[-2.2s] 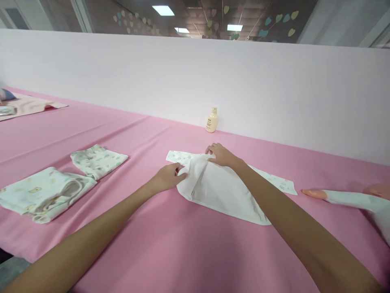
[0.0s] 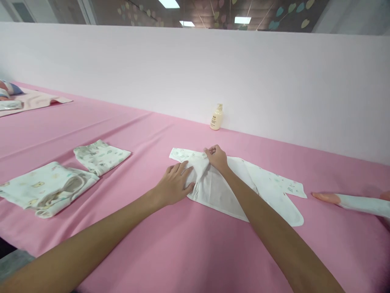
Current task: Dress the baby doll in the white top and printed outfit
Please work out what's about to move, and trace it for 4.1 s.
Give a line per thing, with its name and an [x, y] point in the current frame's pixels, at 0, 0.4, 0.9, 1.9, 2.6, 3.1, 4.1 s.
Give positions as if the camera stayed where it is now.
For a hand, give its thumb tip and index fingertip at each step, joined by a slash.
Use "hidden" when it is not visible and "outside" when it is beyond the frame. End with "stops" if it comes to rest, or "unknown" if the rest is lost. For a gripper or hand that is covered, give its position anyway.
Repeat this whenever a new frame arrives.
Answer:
left hand: [194, 182]/[193, 168] [194, 182]/[193, 169] [194, 182]/[192, 169] [205, 192]/[207, 172] [226, 159]/[224, 150] [260, 177]/[254, 161] [263, 180]/[261, 168]
right hand: [206, 148]/[209, 151] [207, 157]/[204, 154] [203, 150]/[201, 148] [255, 210]/[255, 192] [268, 215]/[266, 195] [266, 216]/[262, 195] [263, 216]/[261, 195]

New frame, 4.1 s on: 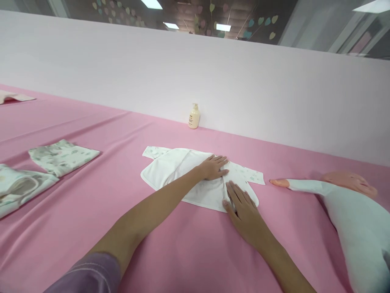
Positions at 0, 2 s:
white baby top with printed sleeves: [200, 179] [201, 170]
left hand: [229, 171]/[229, 160] [154, 145]/[148, 144]
right hand: [224, 200]/[225, 183] [255, 161]/[259, 161]

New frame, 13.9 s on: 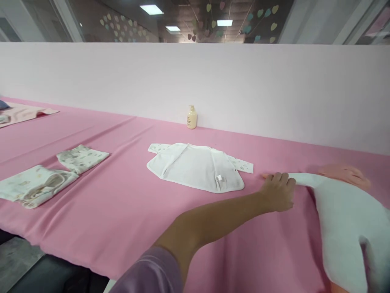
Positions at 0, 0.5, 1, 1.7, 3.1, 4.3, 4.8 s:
baby doll with white cloth body: [347, 208] [332, 197] [230, 167] [199, 160] [196, 160] [204, 160] [208, 160]
left hand: [292, 199]/[289, 184] [285, 175]/[278, 170] [200, 149]/[200, 144] [174, 147]/[174, 144] [182, 153]/[177, 151] [173, 145]/[170, 146] [171, 143]/[169, 144]

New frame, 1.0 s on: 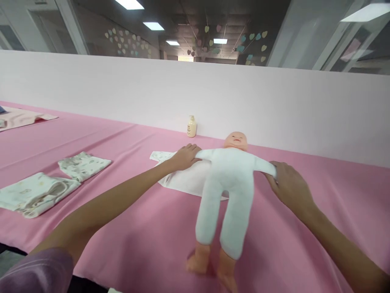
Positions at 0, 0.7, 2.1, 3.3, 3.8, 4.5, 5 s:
baby doll with white cloth body: [230, 175] [201, 168] [198, 168] [205, 168] [208, 168] [205, 165] [204, 165]
left hand: [202, 158]/[202, 153] [176, 155]/[176, 152] [183, 161]/[178, 159] [174, 152]/[172, 154] stops

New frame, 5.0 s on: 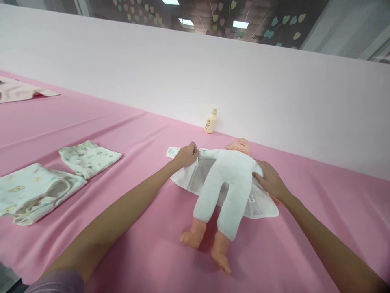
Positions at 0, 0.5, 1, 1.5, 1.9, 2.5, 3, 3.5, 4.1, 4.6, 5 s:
baby doll with white cloth body: [232, 173] [216, 172] [212, 173] [211, 173] [211, 173] [209, 177] [208, 176] [207, 176] [205, 174] stops
left hand: [196, 151]/[195, 152] [198, 149]/[197, 149] [199, 148]/[196, 150] [186, 149]/[183, 151] [191, 146]/[191, 142] [255, 169]/[258, 159] [261, 163]/[252, 161] [254, 166]/[261, 158] [249, 173]/[247, 168] [244, 179]/[244, 170] [244, 178]/[244, 171]
right hand: [252, 170]/[249, 160] [236, 165]/[234, 155] [230, 169]/[230, 158] [241, 183]/[243, 171] [248, 187]/[244, 176] [258, 178]/[259, 167] [237, 176]/[245, 179] [247, 171]/[249, 178] [254, 171]/[254, 177] [252, 172]/[259, 178] [252, 170]/[258, 176]

